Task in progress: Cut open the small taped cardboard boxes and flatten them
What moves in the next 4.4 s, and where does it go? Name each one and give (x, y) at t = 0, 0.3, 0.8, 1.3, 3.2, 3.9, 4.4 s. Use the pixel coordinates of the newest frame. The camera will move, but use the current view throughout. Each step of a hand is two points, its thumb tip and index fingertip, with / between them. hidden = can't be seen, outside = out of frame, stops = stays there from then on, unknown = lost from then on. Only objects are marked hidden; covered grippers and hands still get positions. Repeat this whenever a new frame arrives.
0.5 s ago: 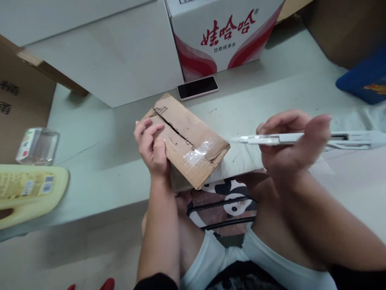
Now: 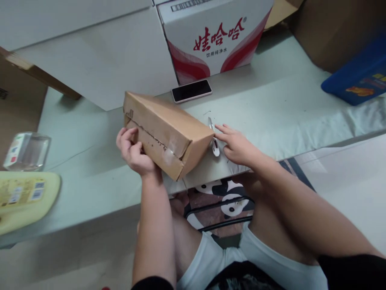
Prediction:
small taped cardboard box: (168, 133) (170, 135) (171, 125) (184, 127) (170, 136) (260, 78) hidden
white utility knife: (214, 139) (213, 147) stops
right hand: (226, 147)/(209, 135) (214, 153)/(197, 133) (203, 161)/(195, 127) (205, 148)/(213, 113) (227, 124)/(226, 118) (299, 112)/(299, 118) unknown

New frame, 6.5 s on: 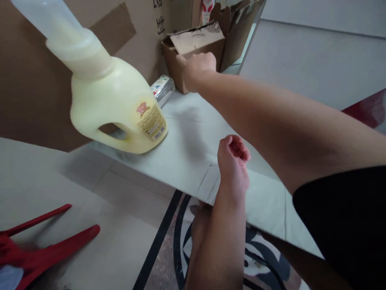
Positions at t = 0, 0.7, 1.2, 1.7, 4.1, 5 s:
small taped cardboard box: (193, 56) (202, 55) (219, 95) (307, 178) hidden (243, 173)
white utility knife: (350, 208) (350, 208) (350, 208) (350, 208) (350, 208) outside
left hand: (230, 135)/(234, 145) (227, 138)/(233, 141) (187, 146)/(190, 148) (304, 144)/(309, 145) unknown
right hand: (187, 86)/(177, 68) (194, 77)/(204, 56) (235, 122)/(238, 95) outside outside outside

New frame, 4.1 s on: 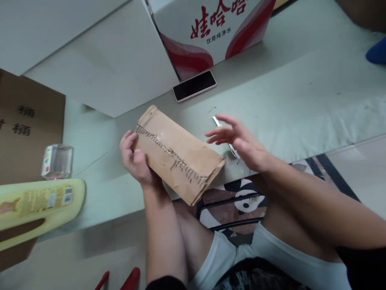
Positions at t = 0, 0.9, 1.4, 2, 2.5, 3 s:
small taped cardboard box: hidden (188, 157) (179, 160) stops
white utility knife: (226, 137) (259, 96) (207, 172) (198, 179) (205, 176) (203, 178)
right hand: (227, 142)/(212, 130) (225, 91)/(224, 96) (181, 166)/(172, 155) (175, 177)/(176, 166) (185, 167)/(184, 165) (184, 169)/(187, 169)

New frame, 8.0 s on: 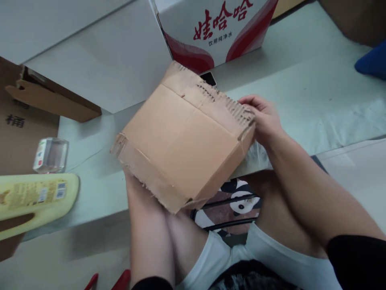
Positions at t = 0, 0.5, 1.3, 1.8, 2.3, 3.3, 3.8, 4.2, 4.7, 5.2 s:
small taped cardboard box: (184, 137) (187, 139) (193, 143) (179, 119) (374, 42) outside stops
small taped cardboard box: (57, 100) (57, 100) (57, 100) (57, 100) (57, 100) (57, 100) (57, 100) (57, 100) (67, 123) (162, 155)

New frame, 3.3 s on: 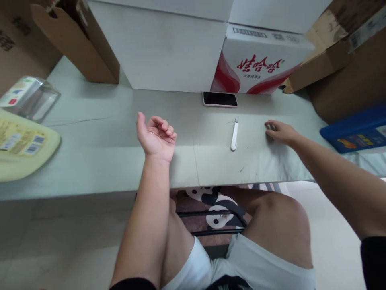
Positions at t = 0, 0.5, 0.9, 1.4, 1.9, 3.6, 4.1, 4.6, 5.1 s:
small taped cardboard box: (83, 47) (83, 47) (83, 47) (96, 74) (199, 139) (206, 105) (225, 125) (196, 141) (202, 146)
white utility knife: (235, 135) (235, 135) (235, 135) (235, 135) (235, 135) (235, 135) (232, 134) (229, 133) (267, 136)
left hand: (135, 107)/(158, 123) (115, 114)/(134, 125) (93, 119)/(109, 130) (48, 151)/(77, 143) (109, 119)/(143, 131) (170, 113)/(174, 114) (202, 129)/(195, 133) (190, 119)/(186, 110) (185, 119)/(184, 113)
right hand: (268, 132)/(265, 128) (213, 111)/(212, 112) (82, 67)/(78, 63) (118, 98)/(115, 99) (246, 149)/(242, 154) (253, 145)/(236, 129) (259, 144)/(248, 131) (239, 141)/(238, 130) (278, 141)/(267, 131)

